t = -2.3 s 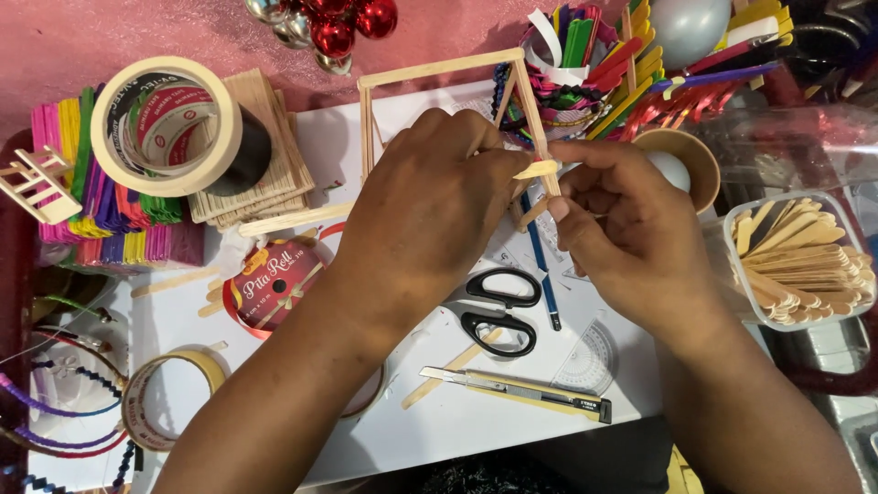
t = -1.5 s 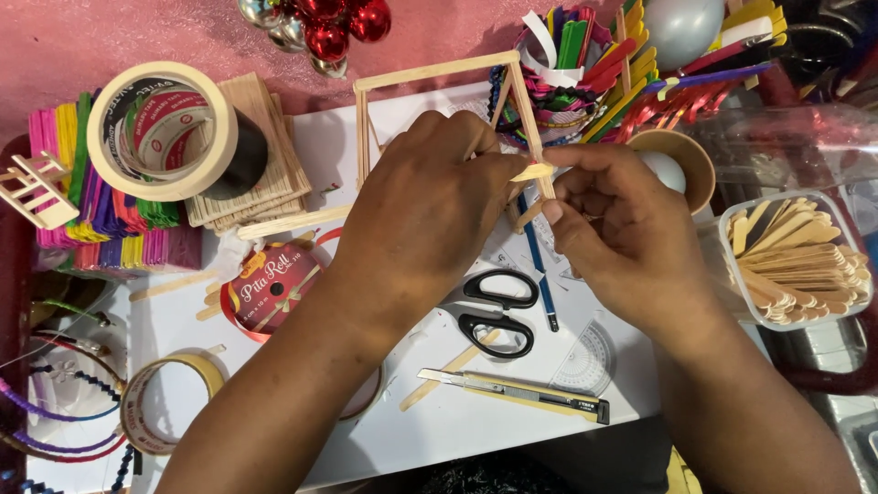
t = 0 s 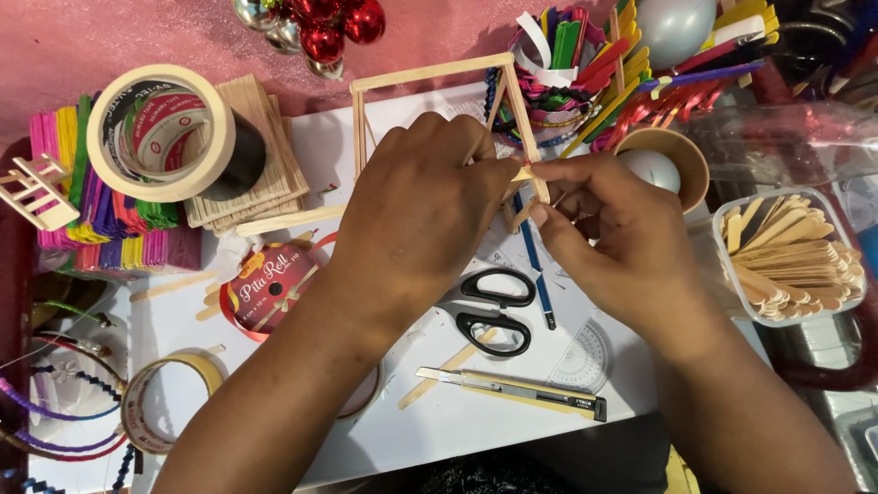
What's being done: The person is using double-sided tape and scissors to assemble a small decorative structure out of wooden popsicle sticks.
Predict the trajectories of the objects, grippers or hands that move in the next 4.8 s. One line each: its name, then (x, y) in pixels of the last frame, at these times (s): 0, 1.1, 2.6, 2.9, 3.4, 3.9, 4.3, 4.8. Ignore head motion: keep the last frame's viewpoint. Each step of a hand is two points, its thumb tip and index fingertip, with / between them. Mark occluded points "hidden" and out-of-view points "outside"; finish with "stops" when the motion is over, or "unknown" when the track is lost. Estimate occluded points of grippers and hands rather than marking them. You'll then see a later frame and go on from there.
popsicle-stick box frame with pink panel: (444, 117) (444, 154) (436, 147) (437, 147) (437, 146) (437, 145) (439, 145) (439, 155)
long flat wooden strip: (520, 176) (443, 192) (439, 184) (440, 182) (440, 180) (443, 179) (444, 179) (454, 189)
left hand: (503, 185)/(501, 180) (348, 216)/(359, 192) (330, 215)/(347, 192) (327, 213)/(350, 192) (330, 214)/(351, 192) (330, 213)/(350, 188) (333, 213)/(344, 192) (363, 237)/(364, 217)
right hand: (535, 210)/(533, 173) (538, 218)/(537, 183) (530, 213)/(547, 158) (531, 217)/(547, 176) (535, 205)/(543, 179) (533, 208)/(535, 168) (536, 208)/(541, 164) (577, 199)/(595, 158)

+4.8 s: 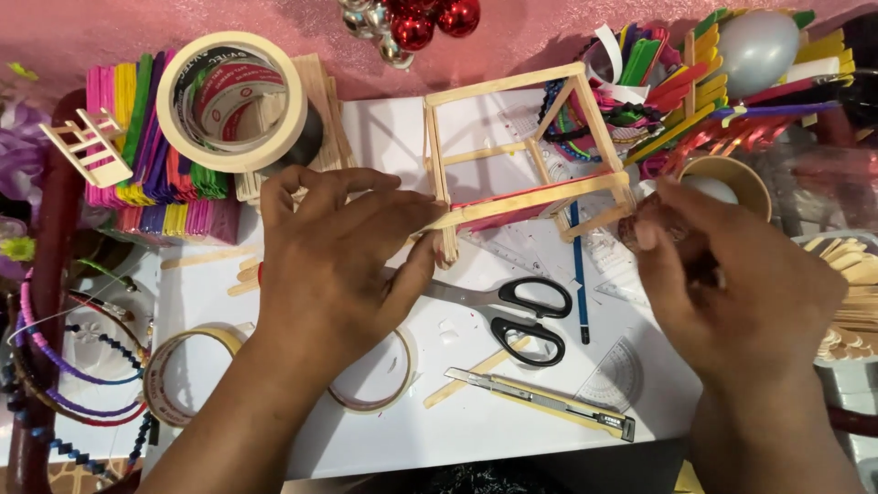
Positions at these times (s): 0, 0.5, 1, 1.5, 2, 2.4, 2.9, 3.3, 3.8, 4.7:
popsicle-stick box frame with pink panel: (525, 162) (510, 175) (510, 168) stops
long flat wooden strip: (535, 198) (498, 240) (475, 236) (475, 231) (474, 230) (491, 220) stops
left hand: (434, 235)/(438, 216) (456, 265)/(460, 248) (441, 250)/(449, 233) (441, 248)/(448, 229) (444, 247)/(451, 228) (443, 246)/(450, 231) stops
right hand: (649, 221)/(669, 183) (491, 323)/(516, 247) (463, 308)/(489, 225) (463, 278)/(476, 222) (466, 272)/(477, 225) (464, 272)/(472, 236) (461, 267)/(469, 239) (460, 266)/(468, 236) (452, 279)/(475, 225) (459, 271)/(475, 240)

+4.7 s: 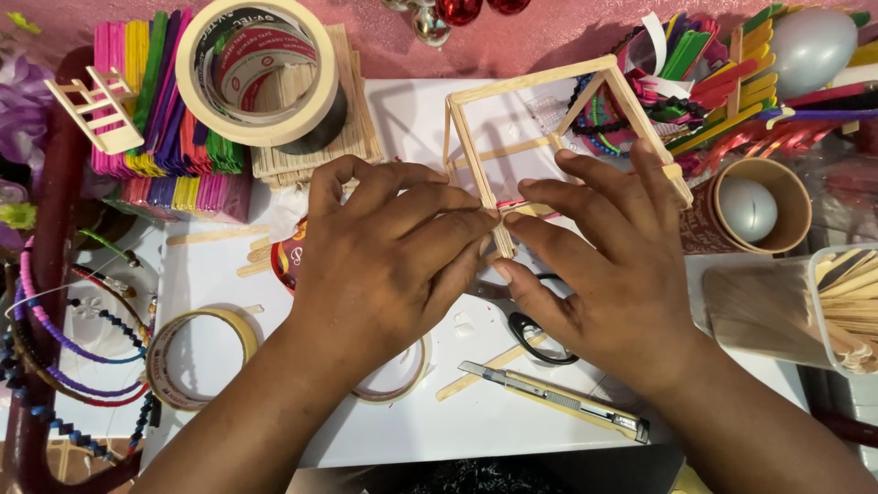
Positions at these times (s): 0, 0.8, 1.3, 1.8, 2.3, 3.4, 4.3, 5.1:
long flat wooden strip: (535, 210) (518, 213) (514, 215) (513, 215) (513, 215) (514, 215) (513, 216) (549, 206)
right hand: (495, 261)/(514, 229) (500, 261)/(522, 202) (501, 260)/(516, 207) (501, 261)/(513, 207) (498, 262)/(513, 205) (498, 264)/(515, 204) (495, 267)/(518, 207) (548, 284)/(572, 219)

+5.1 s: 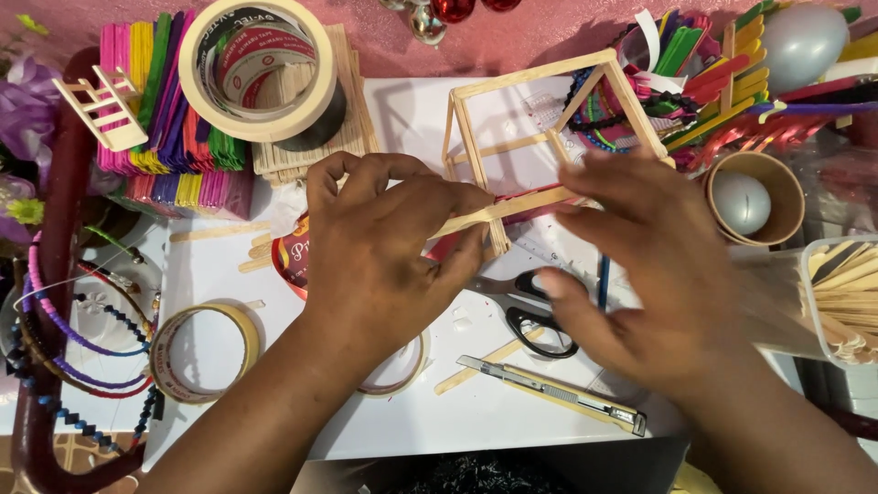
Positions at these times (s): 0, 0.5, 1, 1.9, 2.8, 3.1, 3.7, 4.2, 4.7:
long flat wooden strip: (542, 199) (581, 187) (578, 188) (575, 187) (569, 191) stops
short wooden strip offcut: (460, 222) (460, 228) (455, 228) (446, 228) (438, 233) (435, 234) (441, 244) (439, 250) (430, 255)
black-handled scissors: (508, 292) (511, 292) (513, 305) (588, 412) (497, 341) (496, 328) (500, 318) (503, 314) (504, 305)
left hand: (477, 219)/(483, 204) (477, 225)/(482, 207) (473, 228)/(478, 207) (466, 234)/(469, 213) (462, 240)/(458, 228) (457, 236)/(457, 224) (467, 247)/(463, 241) (466, 249)/(466, 249) (462, 242)/(451, 261)
right hand: (542, 276)/(565, 211) (547, 343)/(544, 288) (563, 347)/(525, 289) outside/(559, 425) (520, 416)/(473, 357) (506, 388)/(468, 335) (511, 377)/(471, 321) (513, 375)/(475, 325) (508, 362)/(483, 329)

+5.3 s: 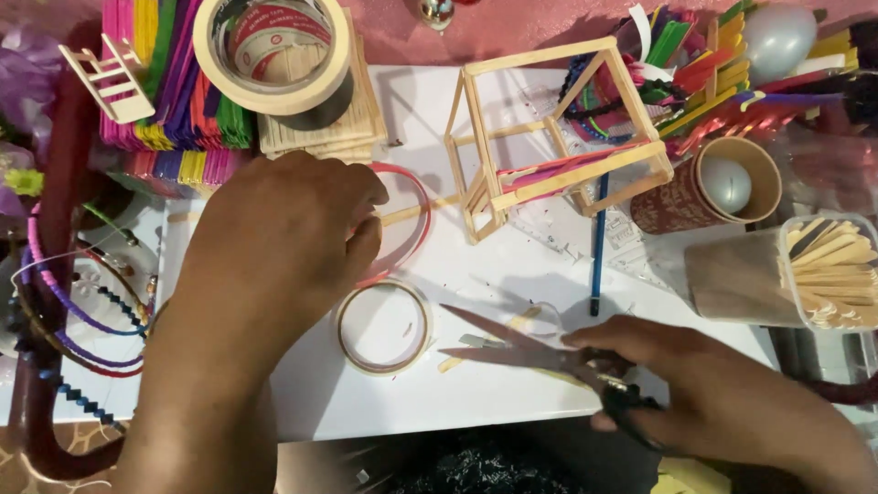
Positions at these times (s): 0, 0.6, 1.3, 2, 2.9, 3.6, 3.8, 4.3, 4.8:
long flat wooden strip: (578, 176) (578, 176) (578, 176) (578, 176) (578, 176) (745, 89) (740, 125) (580, 191) (550, 242)
short wooden strip offcut: (394, 241) (347, 256) stops
black-handled scissors: (569, 362) (596, 287) (597, 301) (634, 295) stops
thin white double-sided tape roll: (384, 327) (381, 322) (474, 283) (443, 296) (397, 269) (427, 286) (460, 278) stops
small piece of white tape: hidden hidden hidden hidden hidden (809, 27) (752, 55) (633, 113) (634, 213)
left hand: (358, 219)/(330, 241) (394, 373)/(375, 369) (496, 354)/(479, 336) (473, 338)/(461, 322) (438, 312)/(433, 305) (457, 317)/(439, 298) (531, 272)/(518, 241) (563, 153)/(539, 163) (570, 226)/(552, 212)
right hand: (597, 422)/(565, 346) (629, 329)/(627, 290) (600, 342)/(585, 291) (507, 332)/(493, 303) (567, 259)/(548, 251) (714, 127)/(825, 64) (706, 189)/(856, 27) (653, 226)/(643, 115) (630, 232)/(647, 215)

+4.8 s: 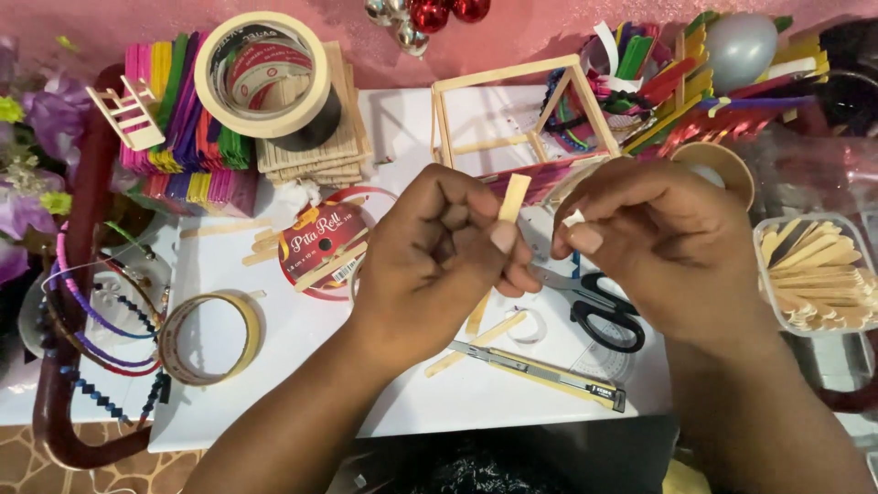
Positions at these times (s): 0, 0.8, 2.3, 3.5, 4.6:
long flat wooden strip: (499, 247) (527, 224) (556, 299) (555, 304) (505, 264)
small piece of white tape: (573, 218) (585, 275) (597, 246) (588, 238) (508, 191)
left hand: (510, 231)/(495, 219) (531, 248)/(536, 208) (564, 283)/(570, 244) (564, 282)/(567, 247) (506, 240)/(498, 207)
right hand: (573, 236)/(583, 219) (591, 283)/(590, 271) (605, 250)/(604, 244) (586, 247)/(598, 233) (568, 298)/(558, 296)

